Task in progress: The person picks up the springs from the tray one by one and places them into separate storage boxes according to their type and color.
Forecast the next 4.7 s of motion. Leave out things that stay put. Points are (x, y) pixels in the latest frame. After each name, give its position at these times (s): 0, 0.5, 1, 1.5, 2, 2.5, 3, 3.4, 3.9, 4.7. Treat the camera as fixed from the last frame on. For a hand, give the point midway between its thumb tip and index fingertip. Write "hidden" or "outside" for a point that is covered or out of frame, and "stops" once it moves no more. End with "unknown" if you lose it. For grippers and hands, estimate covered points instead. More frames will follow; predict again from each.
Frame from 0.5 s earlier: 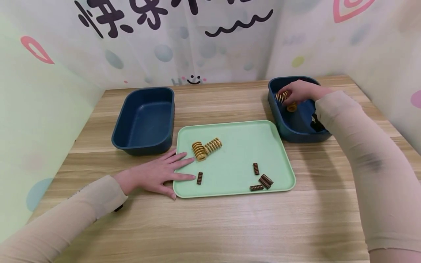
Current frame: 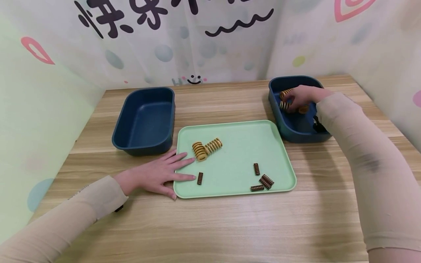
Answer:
large yellow coil spring: (213, 145) (213, 145) (213, 145) (213, 145) (213, 145) (213, 145) (213, 145) (216, 150) (220, 154) (228, 153)
right hand: (284, 106) (287, 108) (289, 104) (277, 94) (250, 107) (227, 128) (216, 146) (214, 152) (216, 157) (226, 156)

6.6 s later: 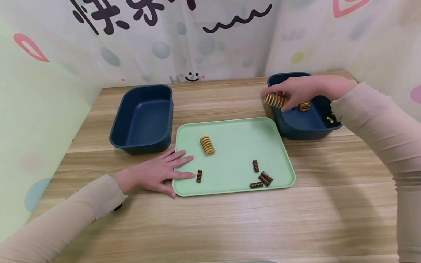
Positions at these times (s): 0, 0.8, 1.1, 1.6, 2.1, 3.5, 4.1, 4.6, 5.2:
large yellow coil spring: (275, 101) (286, 94) (286, 100) (286, 103) (287, 107) stops
right hand: (271, 104) (283, 98) (283, 102) (283, 104) (285, 109) (265, 96) (229, 112) (215, 129) (209, 140)

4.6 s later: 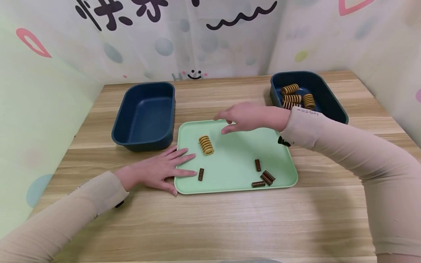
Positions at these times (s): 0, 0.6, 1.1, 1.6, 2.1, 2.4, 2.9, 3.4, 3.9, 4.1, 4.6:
large yellow coil spring: (207, 145) (207, 145) (214, 142) (213, 142) (218, 143) (219, 143) (220, 144) (226, 136) (241, 120) (246, 117) (261, 105)
right hand: (217, 128) (212, 139) (209, 143) (209, 144) (215, 146) (215, 147) (216, 147) (223, 140) (237, 124) (242, 120) (256, 109)

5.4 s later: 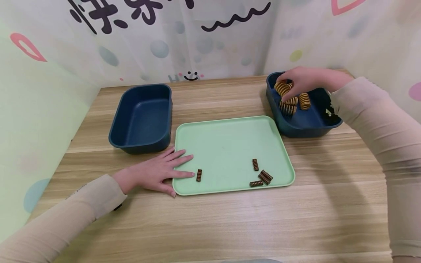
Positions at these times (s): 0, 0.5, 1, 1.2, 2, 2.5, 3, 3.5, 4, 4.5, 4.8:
large yellow coil spring: (284, 90) (292, 87) (296, 86) (298, 85) (297, 95) (297, 97) (301, 100) stops
right hand: (277, 91) (288, 88) (292, 89) (295, 89) (294, 98) (295, 99) (295, 96) (293, 73) (293, 80) (285, 125) (279, 145)

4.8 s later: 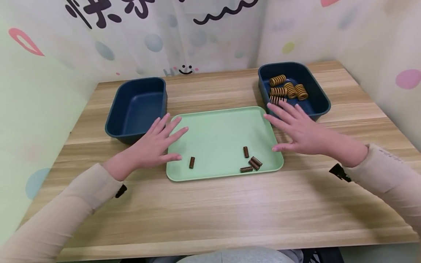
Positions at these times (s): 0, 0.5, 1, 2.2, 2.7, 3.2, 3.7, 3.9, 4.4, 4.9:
small brown coil spring: (246, 152) (246, 152) (246, 152) (246, 152) (244, 153) (239, 151) (235, 149) (235, 147) (229, 144) (218, 132)
right hand: (266, 133) (265, 158) (268, 164) stops

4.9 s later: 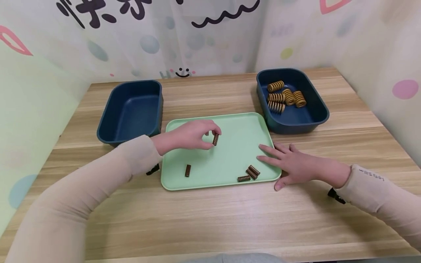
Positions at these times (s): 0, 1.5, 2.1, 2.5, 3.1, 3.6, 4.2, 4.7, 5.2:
small brown coil spring: (216, 139) (148, 72) (139, 84) (139, 90) (141, 105) (139, 109) (135, 110) (135, 110) hidden
left hand: (216, 140) (152, 73) (143, 85) (142, 91) (144, 105) (142, 109) (143, 98) (167, 92) (189, 122)

